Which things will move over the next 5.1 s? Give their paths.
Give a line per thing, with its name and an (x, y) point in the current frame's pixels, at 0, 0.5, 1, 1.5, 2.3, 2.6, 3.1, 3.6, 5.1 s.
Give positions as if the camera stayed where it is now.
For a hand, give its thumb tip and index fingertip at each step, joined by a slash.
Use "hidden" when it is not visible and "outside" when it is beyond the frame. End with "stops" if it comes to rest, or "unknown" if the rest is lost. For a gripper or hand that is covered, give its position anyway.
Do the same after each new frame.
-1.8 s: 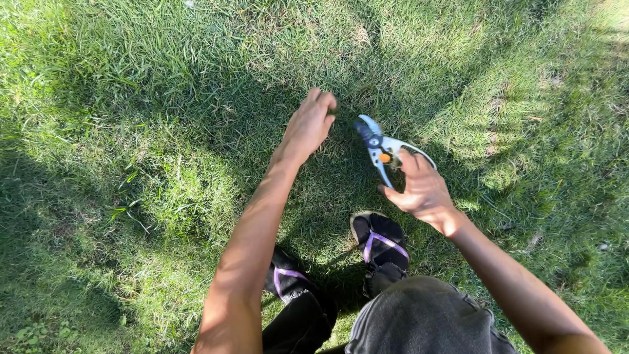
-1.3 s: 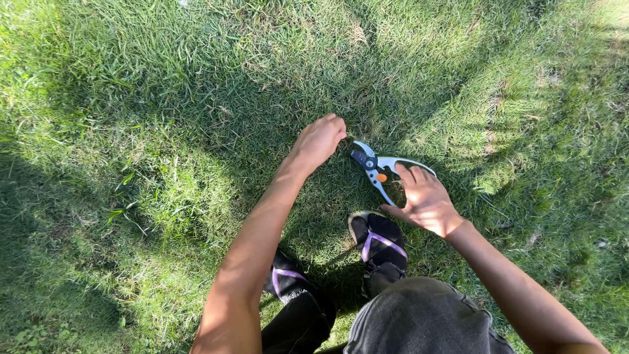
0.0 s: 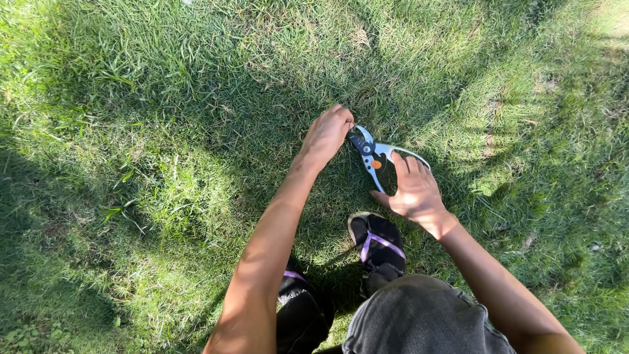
pruning shears with orange lock: (374, 157) (360, 144) (363, 158) (400, 169) (380, 148) (382, 144) (385, 149) (387, 158) (383, 159)
left hand: (350, 125)/(349, 124) (349, 125)/(348, 125) (331, 104)/(329, 104) (372, 139)/(373, 109) (361, 126)/(361, 123) (357, 127)/(360, 124) (338, 105)/(339, 102) (357, 125)/(357, 122) (348, 128)/(346, 120)
right hand: (372, 197)/(396, 152) (358, 181)/(379, 140) (365, 197)/(384, 156) (387, 207)/(423, 169) (378, 188)/(401, 141) (387, 180)/(400, 137) (386, 185)/(402, 150) (387, 196)/(408, 155) (377, 198)/(405, 158)

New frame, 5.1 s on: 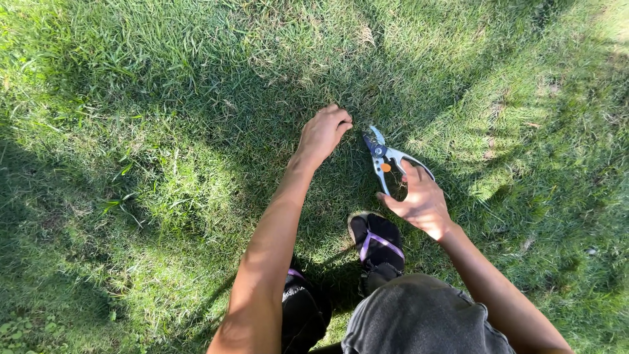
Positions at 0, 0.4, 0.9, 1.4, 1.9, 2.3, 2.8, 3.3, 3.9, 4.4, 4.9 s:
pruning shears with orange lock: (384, 160) (377, 161) (382, 164) (360, 145) (372, 146) (381, 155) (381, 146) (379, 160) (355, 137) (366, 151) (345, 141)
left hand: (350, 129)/(348, 120) (350, 133)/(350, 123) (351, 126)/(350, 128) (352, 123)/(348, 124) (345, 103)/(343, 102) (346, 98)/(340, 100) (347, 118)/(340, 95) (347, 118)/(343, 118) (344, 119)/(340, 119) (320, 114)/(314, 92) (323, 108)/(319, 110)
right hand: (378, 199)/(406, 160) (375, 199)/(399, 155) (378, 203)/(402, 158) (360, 185)/(381, 140) (373, 180)/(385, 151) (374, 193)/(396, 155) (372, 185)/(400, 149) (372, 197)/(401, 156) (354, 175)/(376, 132) (365, 187)/(386, 151) (345, 178)/(366, 135)

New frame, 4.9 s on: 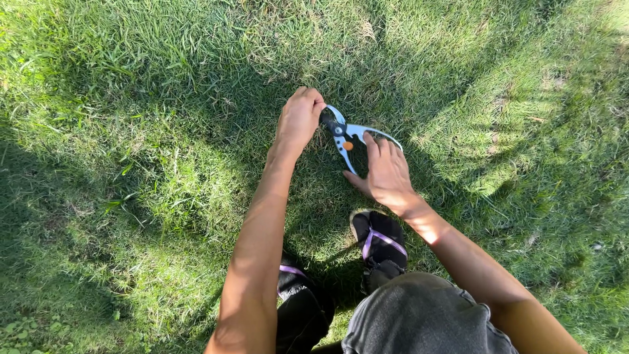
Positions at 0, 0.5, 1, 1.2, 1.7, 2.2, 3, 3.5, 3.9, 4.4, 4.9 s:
pruning shears with orange lock: (347, 139) (348, 129) (342, 122) (339, 118) (329, 107) (356, 141) (394, 132) (388, 124) (387, 119) (384, 117) (380, 138)
left hand: (324, 105)/(319, 107) (312, 110)/(308, 97) (296, 107)/(283, 90) (291, 106)/(283, 92) (288, 103)/(285, 97) (296, 100)/(293, 98) (372, 93)/(371, 92) (366, 93)/(364, 95) (366, 98)/(363, 96) (363, 98)/(359, 95) (357, 91)/(354, 90)
right hand: (347, 176)/(368, 133) (355, 160)/(366, 131) (342, 159)/(365, 119) (343, 151)/(358, 120) (333, 142)/(350, 105) (352, 178)/(377, 141) (384, 168)/(416, 131) (381, 158)/(411, 119) (382, 155)/(409, 113) (388, 146)/(402, 117) (375, 170)/(402, 134)

